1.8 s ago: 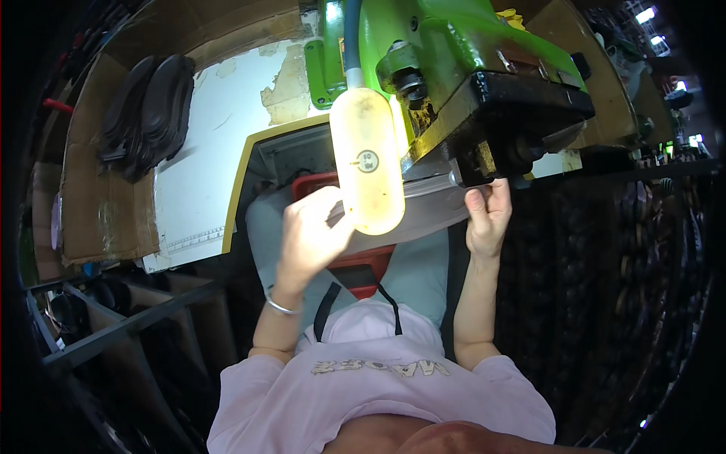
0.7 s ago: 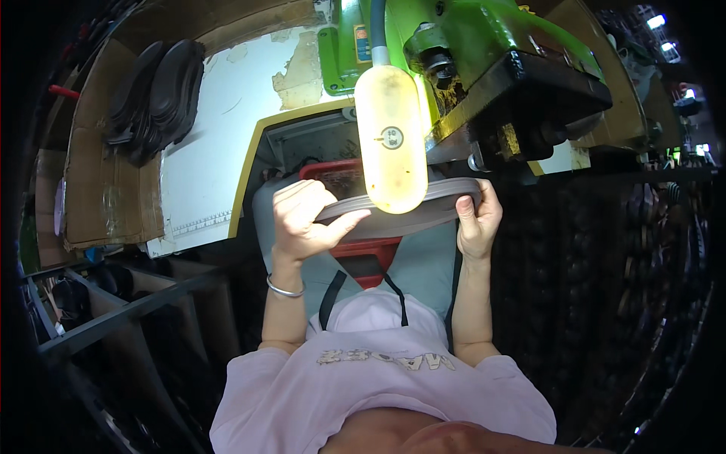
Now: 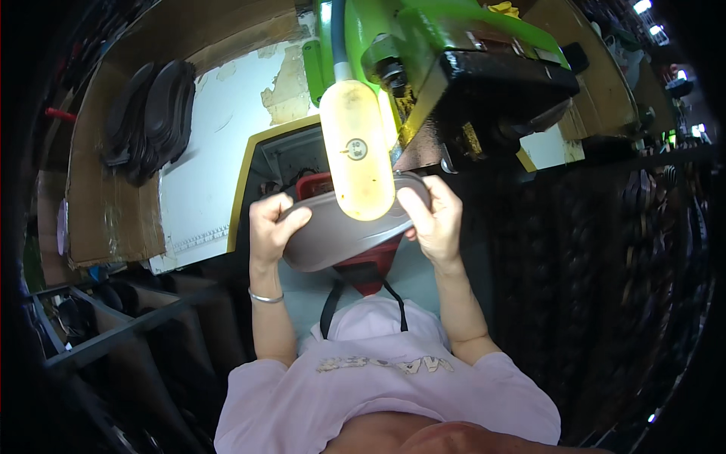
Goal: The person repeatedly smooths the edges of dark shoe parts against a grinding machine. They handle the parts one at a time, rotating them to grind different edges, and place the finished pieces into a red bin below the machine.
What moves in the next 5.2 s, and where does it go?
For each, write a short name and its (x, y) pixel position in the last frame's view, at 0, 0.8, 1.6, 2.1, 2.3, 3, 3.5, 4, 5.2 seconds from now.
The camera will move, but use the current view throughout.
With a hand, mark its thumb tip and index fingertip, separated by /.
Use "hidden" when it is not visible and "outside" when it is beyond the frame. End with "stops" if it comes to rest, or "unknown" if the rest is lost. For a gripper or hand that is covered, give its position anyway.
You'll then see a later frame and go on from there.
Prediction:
dark brown shoe sole: (354, 227) (429, 229) (540, 128) hidden hidden hidden hidden hidden hidden
dark brown shoe sole: (169, 107) (169, 107) (169, 107) (169, 107) (162, 103) (380, 239) (411, 233) (426, 206) (433, 235)
left hand: (310, 209)/(297, 223) (401, 237)/(395, 218) (425, 228)/(427, 215) (187, 153)/(170, 144) (174, 117)/(144, 122) (372, 230)/(353, 202) (407, 204)/(404, 188) (365, 207)/(361, 187) (400, 220)/(394, 196)
right hand: (403, 192)/(404, 186) (478, 225)/(474, 215) (522, 169)/(516, 162) (490, 171)/(480, 162) (447, 188)/(440, 185) (410, 274)/(410, 248) (404, 282)/(408, 253) (483, 195)/(485, 174) (473, 286)/(476, 269)

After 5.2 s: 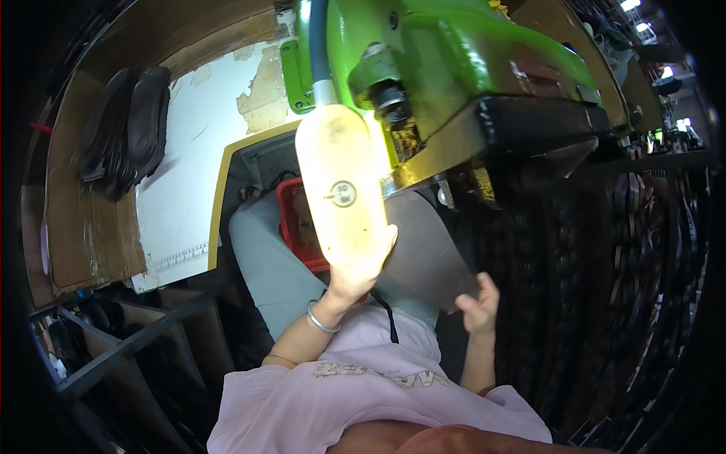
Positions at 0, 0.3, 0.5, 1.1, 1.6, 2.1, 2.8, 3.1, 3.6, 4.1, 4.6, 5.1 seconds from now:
dark brown shoe sole: (422, 250) (437, 223) (419, 218) (327, 255) (430, 247) (551, 140) (539, 142) (539, 142) (539, 142) (539, 142) hidden hidden
dark brown shoe sole: (149, 117) (149, 117) (149, 117) (149, 117) (149, 117) (142, 108) (313, 267) (375, 270) (407, 243) (430, 239) (409, 212) (338, 255)
left hand: (386, 233)/(379, 208) (387, 221)/(383, 204) (370, 223)/(363, 200) (280, 262)/(274, 255) (349, 274)/(345, 253) (147, 122)/(127, 122) (278, 301)/(264, 257) (302, 278)/(310, 212) (409, 214)/(406, 213) (391, 229)/(386, 210) (347, 223)/(341, 199) (298, 275)/(293, 262)
right hand: (462, 296)/(464, 277) (514, 208)/(515, 187) (497, 171)/(495, 153) (407, 209)/(412, 176) (452, 213)/(455, 187) (525, 161)/(543, 163) (428, 220)/(425, 192) (417, 290)/(420, 249) (383, 297)/(379, 274) (474, 253)/(480, 230) (469, 170)/(470, 147) (399, 211)/(408, 168)

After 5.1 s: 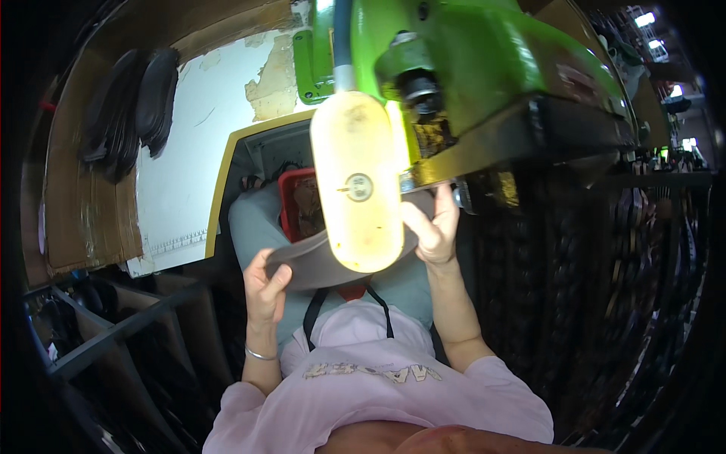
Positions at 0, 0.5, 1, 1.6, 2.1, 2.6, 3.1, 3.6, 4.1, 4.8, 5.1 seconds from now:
dark brown shoe sole: (340, 252) (416, 244) (443, 228) (439, 226) (375, 229) (386, 263) (551, 118) hidden hidden hidden hidden
dark brown shoe sole: (158, 96) (158, 96) (158, 96) (158, 96) (158, 96) (158, 96) (158, 83) (148, 132) (386, 253) (434, 226) (407, 217)
left hand: (295, 269)/(291, 255) (404, 202)/(404, 201) (378, 226)/(369, 201) (378, 222)/(377, 208) (319, 224)/(315, 207) (357, 282)/(348, 274) (168, 103)/(145, 98) (139, 166)/(118, 160) (387, 254)/(376, 220) (396, 217)/(389, 202) (343, 230)/(335, 206)
right hand: (404, 209)/(415, 166) (404, 276)/(411, 246) (497, 232)/(499, 218) (498, 226)/(498, 212) (440, 198)/(444, 167) (386, 210)/(407, 169) (542, 143)/(557, 145) (477, 173)/(487, 166) (391, 286)/(397, 256) (479, 239)/(489, 214) (468, 199)/(472, 171)

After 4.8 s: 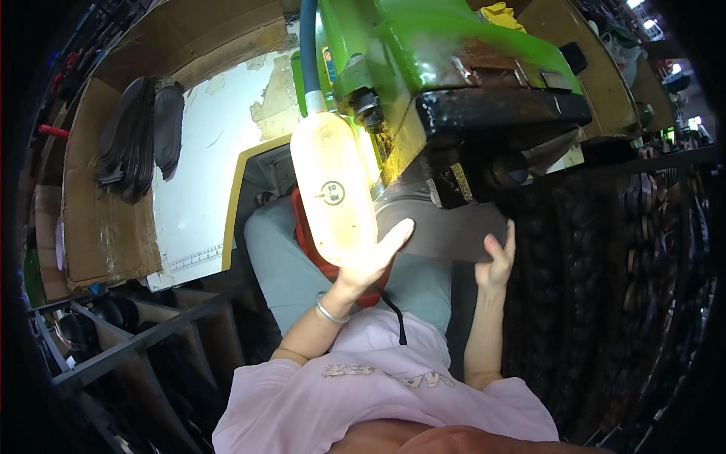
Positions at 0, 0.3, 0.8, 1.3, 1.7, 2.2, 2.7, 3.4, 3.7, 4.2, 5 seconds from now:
dark brown shoe sole: (437, 229) (403, 222) (367, 263) (411, 253) (434, 221) (333, 238) (399, 262) (551, 139) (547, 143) stops
dark brown shoe sole: (168, 125) (168, 125) (168, 125) (168, 125) (168, 125) (168, 125) (168, 125) (180, 167) (336, 250) (423, 256) (448, 210)
left hand: (399, 223)/(392, 209) (348, 237)/(340, 216) (363, 270)/(361, 250) (387, 234)/(379, 214) (386, 222)/(378, 200) (277, 233)/(272, 218) (391, 297)/(387, 280) (188, 171)/(174, 158) (271, 288)/(253, 243) (415, 236)/(411, 228) (400, 225)/(391, 203)
right hand: (485, 240)/(494, 214) (468, 201)/(471, 173) (391, 215)/(399, 174) (447, 298)/(452, 282) (515, 177)/(513, 164) (411, 208)/(417, 175) (406, 211)/(423, 202) (541, 158)/(555, 160) (502, 193)/(523, 182) (407, 296)/(410, 275) (515, 174)/(515, 155)

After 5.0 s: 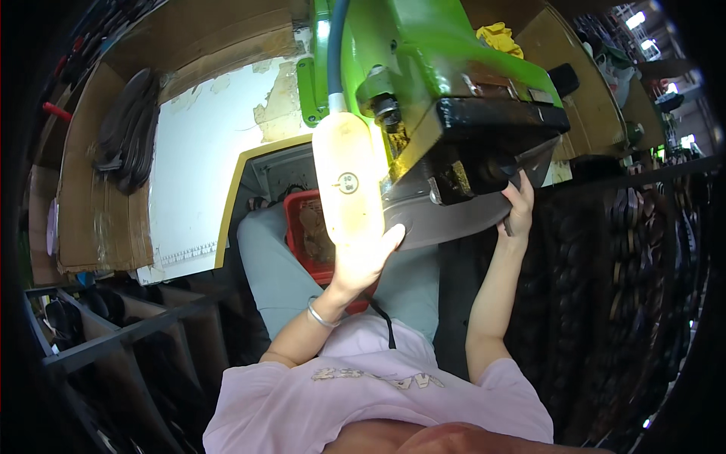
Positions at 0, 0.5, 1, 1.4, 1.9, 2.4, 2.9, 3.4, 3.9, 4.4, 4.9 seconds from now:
dark brown shoe sole: (440, 216) (343, 237) (366, 255) (410, 255) (427, 234) (429, 239) (375, 233) (375, 260) (347, 232) (367, 243) (441, 231)
left hand: (393, 231)/(385, 210) (297, 256)/(287, 239) (348, 273)/(345, 248) (388, 229)/(385, 217) (385, 236)/(376, 212) (385, 229)/(382, 212) (320, 241)/(313, 222) (376, 290)/(372, 268) (280, 228)/(270, 206) (269, 255)/(259, 245) (367, 264)/(367, 252)
right hand: (504, 186)/(504, 168) (423, 208)/(428, 179) (389, 214)/(400, 180) (402, 299)/(406, 280) (477, 247)/(480, 235) (473, 266)/(475, 252) (436, 209)/(439, 186) (378, 222)/(394, 200) (403, 250)/(407, 241) (405, 213)/(413, 205) (444, 210)/(469, 205)

